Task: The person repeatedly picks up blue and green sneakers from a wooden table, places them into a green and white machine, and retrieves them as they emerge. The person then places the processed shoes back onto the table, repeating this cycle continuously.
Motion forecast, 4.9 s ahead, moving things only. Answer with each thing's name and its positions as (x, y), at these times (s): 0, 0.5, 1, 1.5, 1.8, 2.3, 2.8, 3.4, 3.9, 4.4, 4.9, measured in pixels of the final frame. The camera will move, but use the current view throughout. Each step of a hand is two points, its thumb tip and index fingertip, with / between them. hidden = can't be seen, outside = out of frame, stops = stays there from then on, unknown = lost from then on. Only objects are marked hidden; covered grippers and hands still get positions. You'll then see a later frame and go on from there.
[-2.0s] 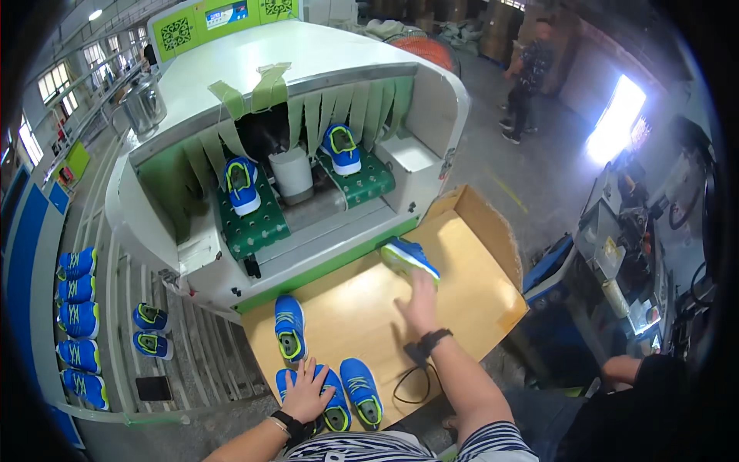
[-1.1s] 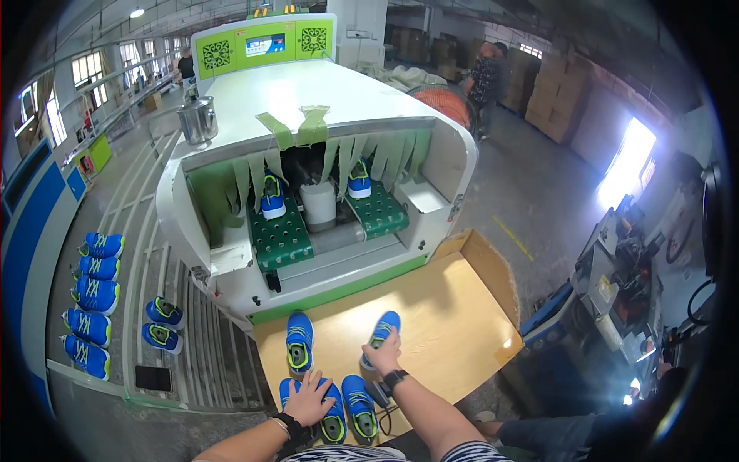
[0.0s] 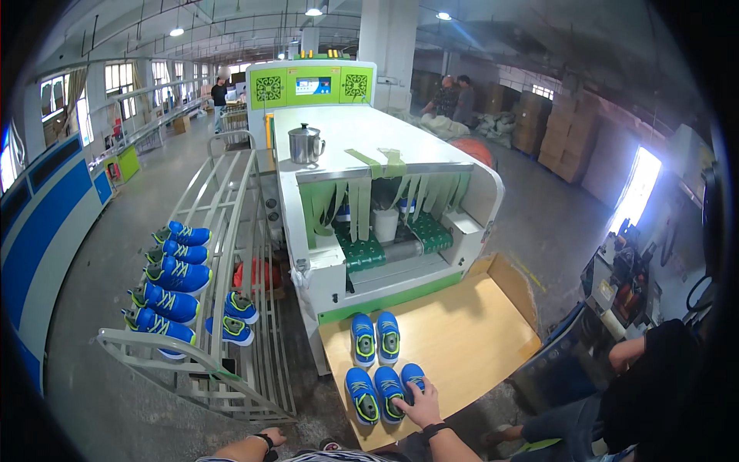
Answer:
blue and green sneaker: hidden (467, 337) (467, 337) (467, 337) (467, 337) (463, 334) (411, 333) stops
blue and green sneaker: hidden hidden hidden hidden hidden hidden hidden (565, 311) (565, 311) (477, 317) (473, 356)
left hand: (291, 437)/(285, 433) (291, 442)/(286, 438) (288, 439)/(283, 435) (292, 437)/(286, 434) (295, 439)/(290, 435) (312, 431)/(305, 428) (302, 443)/(294, 442) (306, 439)/(298, 437) (308, 441)/(300, 440) (299, 444)/(291, 443) (297, 443)/(289, 442)
right hand: (392, 402)/(410, 384) (397, 403)/(414, 386) (395, 402)/(411, 385) (393, 402)/(409, 384) (391, 404)/(407, 386) (444, 353)/(471, 340) (400, 352)/(415, 330) (396, 390)/(398, 385) (420, 366)/(426, 355) (482, 345)/(489, 333) (467, 366)/(480, 356)

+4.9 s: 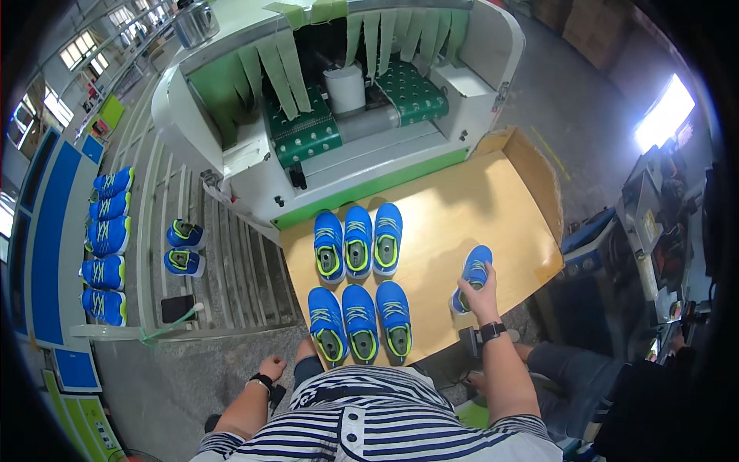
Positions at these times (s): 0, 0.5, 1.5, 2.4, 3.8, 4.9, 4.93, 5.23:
blue and green sneaker: (472, 278) (425, 315) stops
blue and green sneaker: hidden hidden (563, 272) (443, 235) (416, 239) stops
left hand: (287, 361)/(281, 359) (296, 357)/(290, 352) (296, 358)/(290, 354) (294, 346)/(289, 343) (370, 319)/(367, 296) (370, 340)/(363, 305) (370, 340)/(363, 305) unknown
right hand: (468, 280)/(487, 265) (418, 331)/(433, 298) (416, 331)/(432, 299) (464, 244)/(467, 211) (403, 308)/(409, 300) (405, 308)/(407, 302) (405, 307)/(407, 303) (437, 268)/(453, 236)

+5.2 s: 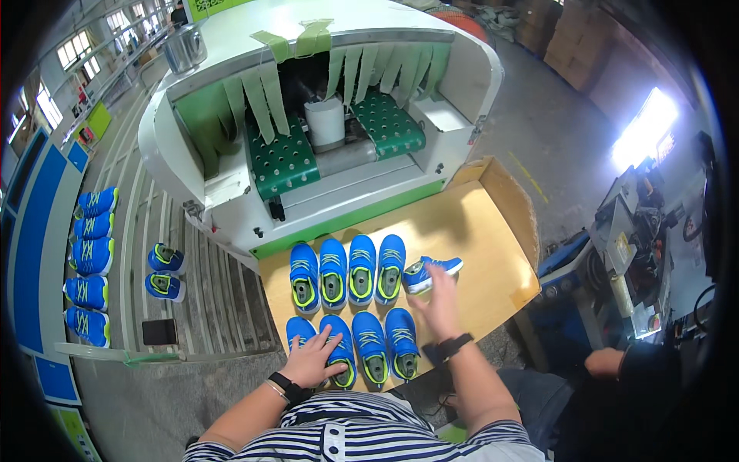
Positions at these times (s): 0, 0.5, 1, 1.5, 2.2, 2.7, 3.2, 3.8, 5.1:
blue and green sneaker: (390, 269) (390, 269) (390, 269) (390, 269) (390, 269) (390, 269) (390, 269) (390, 269) (384, 109)
blue and green sneaker: (431, 274) (441, 292) (451, 303) (412, 296) (176, 230) (169, 235) (172, 231) stops
blue and green sneaker: hidden hidden hidden hidden hidden (400, 224) (400, 224) (387, 237) (281, 130)
right hand: (412, 298)/(429, 267) (438, 322)/(461, 283) (421, 318)/(458, 301) (421, 307)/(447, 279) (396, 353)/(400, 326) (397, 366)/(397, 344) (420, 278)/(428, 255) (403, 258)/(403, 223) (394, 143)/(407, 104)

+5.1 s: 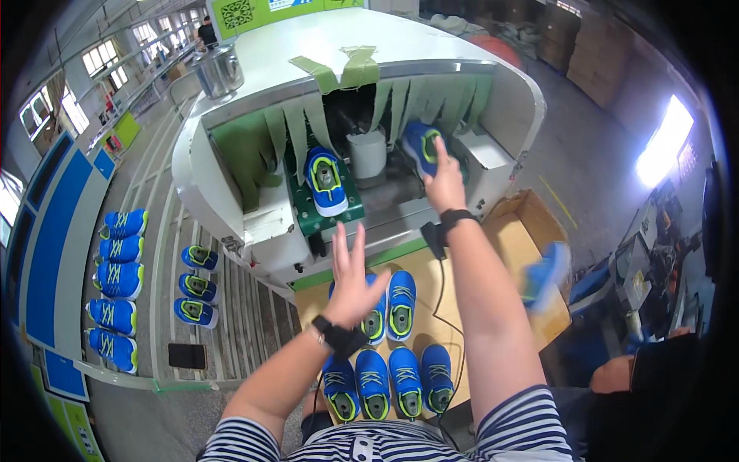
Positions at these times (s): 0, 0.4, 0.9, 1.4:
blue and green sneaker: (423, 148) (408, 145) stops
blue and green sneaker: (545, 277) (545, 277) (457, 288) (427, 308)
left hand: (385, 273)/(359, 228) (309, 370)/(294, 339) (320, 386)/(311, 362) (366, 386)/(359, 362)
right hand: (429, 179)/(441, 139) (427, 286)/(441, 257) (444, 285)/(473, 280) (479, 337)/(491, 315)

